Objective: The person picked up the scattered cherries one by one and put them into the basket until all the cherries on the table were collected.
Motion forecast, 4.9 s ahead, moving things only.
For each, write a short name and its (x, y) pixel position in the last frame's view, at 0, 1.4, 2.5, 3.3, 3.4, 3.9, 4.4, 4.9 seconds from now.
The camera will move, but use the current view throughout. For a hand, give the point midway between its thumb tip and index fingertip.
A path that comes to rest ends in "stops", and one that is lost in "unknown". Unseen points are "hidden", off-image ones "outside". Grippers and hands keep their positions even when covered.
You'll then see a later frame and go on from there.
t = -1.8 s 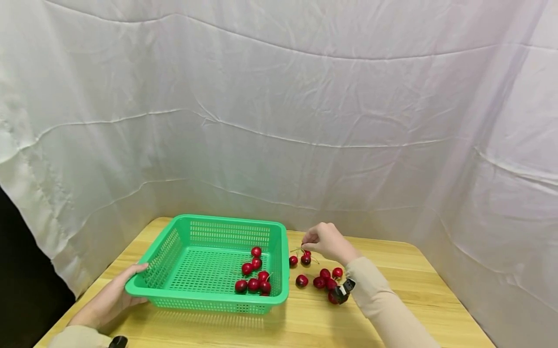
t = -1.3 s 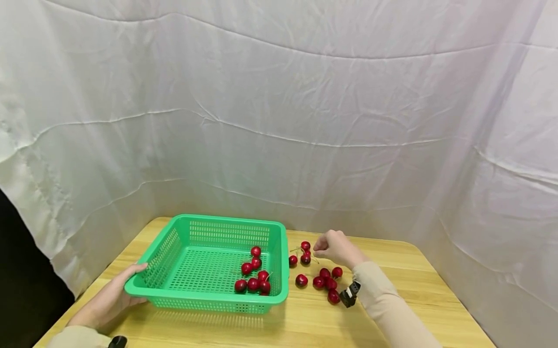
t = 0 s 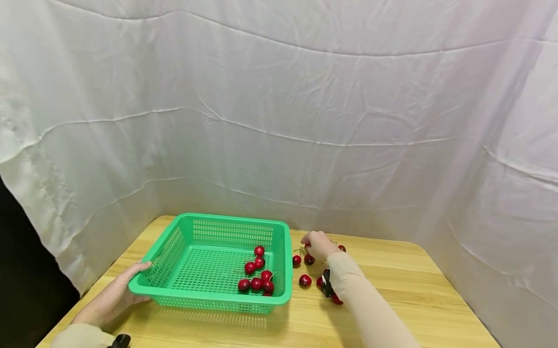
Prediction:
pair of red cherries: (303, 260) (301, 266) (299, 261) (300, 248) (300, 247) (299, 237) (285, 234) (270, 242)
right hand: (307, 246) (302, 251) (305, 253) (312, 243) (312, 242) (311, 234) (298, 230) (281, 237)

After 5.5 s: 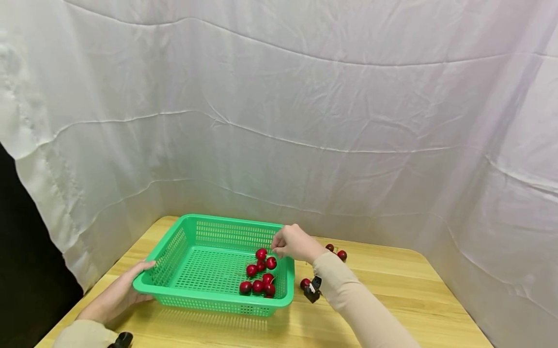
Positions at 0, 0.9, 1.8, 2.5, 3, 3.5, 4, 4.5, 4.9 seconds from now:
pair of red cherries: (267, 259) (270, 271) stops
red cherry: (335, 289) (335, 289) (335, 289) (335, 289) (335, 289) (335, 289) (334, 288) (336, 279) (330, 263)
right hand: (274, 253) (295, 247) (337, 274) (343, 289) (345, 291) (345, 292) (345, 292) (346, 284) (343, 268)

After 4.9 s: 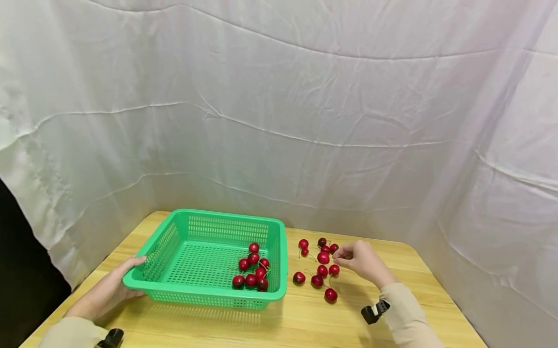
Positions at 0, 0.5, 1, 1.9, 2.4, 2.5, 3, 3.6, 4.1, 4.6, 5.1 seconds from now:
red cherry: (323, 257) (309, 248) (294, 247) (271, 271) (265, 287) stops
right hand: (336, 261) (322, 248) (302, 242) (273, 263) (274, 261) (276, 259) (292, 248) (307, 250) (315, 255) stops

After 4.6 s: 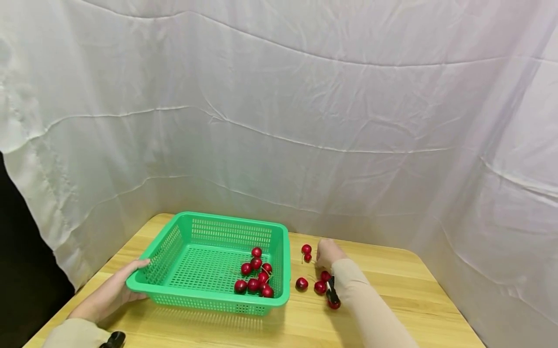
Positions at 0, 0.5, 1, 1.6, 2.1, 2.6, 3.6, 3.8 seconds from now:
small red cherry: (308, 257) (308, 257) (308, 257) (308, 257) (311, 254) (313, 244) (281, 242) (272, 246)
right hand: (321, 265) (321, 262) (321, 261) (321, 262) (325, 263) (326, 252) (286, 232) (276, 235)

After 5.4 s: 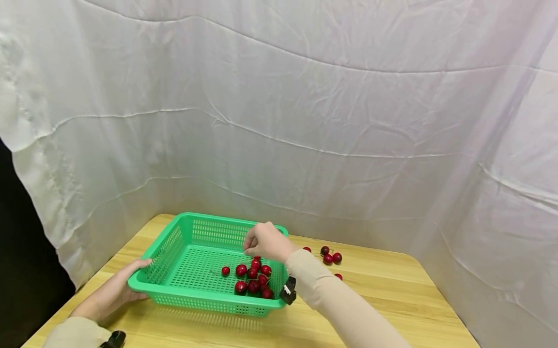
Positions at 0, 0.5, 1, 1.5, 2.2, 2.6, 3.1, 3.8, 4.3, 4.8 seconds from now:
right hand: (246, 253) (264, 243) (284, 236) (297, 242) (306, 263) (306, 264) (307, 263) (307, 262) (306, 262) (310, 258)

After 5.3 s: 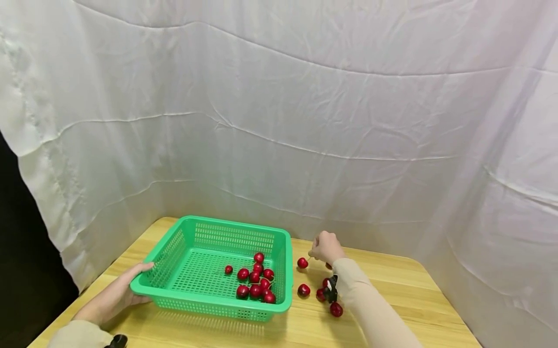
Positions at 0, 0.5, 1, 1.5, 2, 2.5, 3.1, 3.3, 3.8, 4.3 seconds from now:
red cherry: (303, 263) (301, 252) (297, 245) (281, 241) (259, 254) (246, 267) (232, 278) stops
right hand: (315, 254) (315, 243) (312, 235) (296, 232) (270, 241) (254, 254) (255, 256) (256, 255) (281, 253) (302, 267)

